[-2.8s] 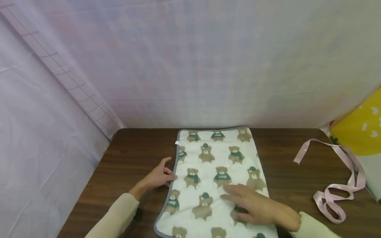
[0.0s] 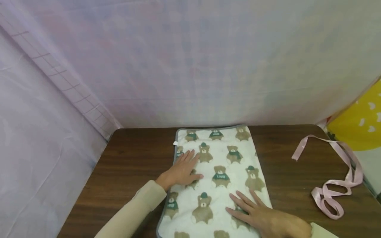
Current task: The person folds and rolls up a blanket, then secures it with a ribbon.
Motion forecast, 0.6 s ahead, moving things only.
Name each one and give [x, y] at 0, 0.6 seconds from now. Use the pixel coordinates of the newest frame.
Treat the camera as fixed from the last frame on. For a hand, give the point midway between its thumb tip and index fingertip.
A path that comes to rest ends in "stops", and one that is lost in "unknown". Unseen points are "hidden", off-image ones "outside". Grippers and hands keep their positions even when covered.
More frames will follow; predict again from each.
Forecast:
left hand: [206, 163] [215, 148]
right hand: [240, 223] [226, 154]

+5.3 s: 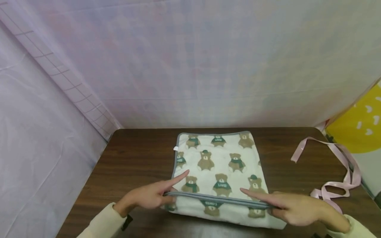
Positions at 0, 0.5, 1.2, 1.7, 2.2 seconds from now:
white teddy bear print blanket: [219, 184] [220, 179] [220, 172] [219, 166] [219, 159]
left hand: [189, 183] [186, 167] [181, 152] [180, 142] [180, 131]
right hand: [259, 197] [261, 181] [261, 157] [261, 141] [261, 127]

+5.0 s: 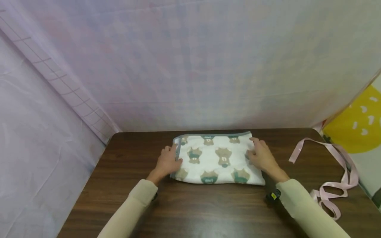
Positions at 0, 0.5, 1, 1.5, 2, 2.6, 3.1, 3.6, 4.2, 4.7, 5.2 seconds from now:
white teddy bear print blanket: [217, 159] [216, 159] [216, 159] [217, 161] [218, 166] [217, 170] [217, 169] [218, 170] [218, 172] stops
left hand: [186, 150] [207, 158] unknown
right hand: [251, 144] [230, 159] [232, 162] [232, 164] [229, 172] [229, 172] [230, 166] [231, 166] [233, 177] [232, 188] [229, 176]

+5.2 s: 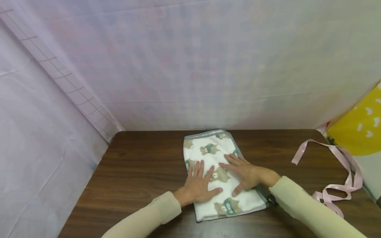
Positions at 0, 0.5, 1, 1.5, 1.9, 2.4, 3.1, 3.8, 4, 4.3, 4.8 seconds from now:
white teddy bear print blanket: [221, 174] [221, 173] [220, 174] [219, 174] [219, 174] [219, 172] [219, 173] [219, 171] [219, 170] [219, 169] [219, 166]
left hand: [222, 174] [221, 174] [221, 173] [222, 188] [217, 199] [220, 198] [211, 198] [204, 185] [203, 179] [200, 169] [199, 165]
right hand: [230, 176] [230, 179] [229, 180] [229, 197] [231, 201] [232, 198] [241, 200] [245, 194] [244, 189] [244, 180] [245, 175]

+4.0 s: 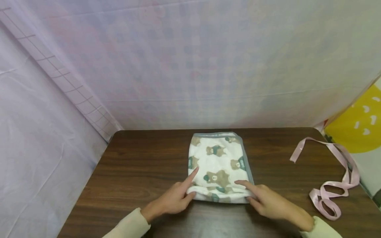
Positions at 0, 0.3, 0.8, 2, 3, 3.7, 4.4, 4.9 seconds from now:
left hand: [202, 178] [200, 169] [198, 164] [217, 183] [213, 182] [210, 177] [210, 179] [206, 164]
right hand: [244, 187] [243, 179] [244, 173] [245, 172] [240, 182] [242, 177] [242, 184] [245, 171]

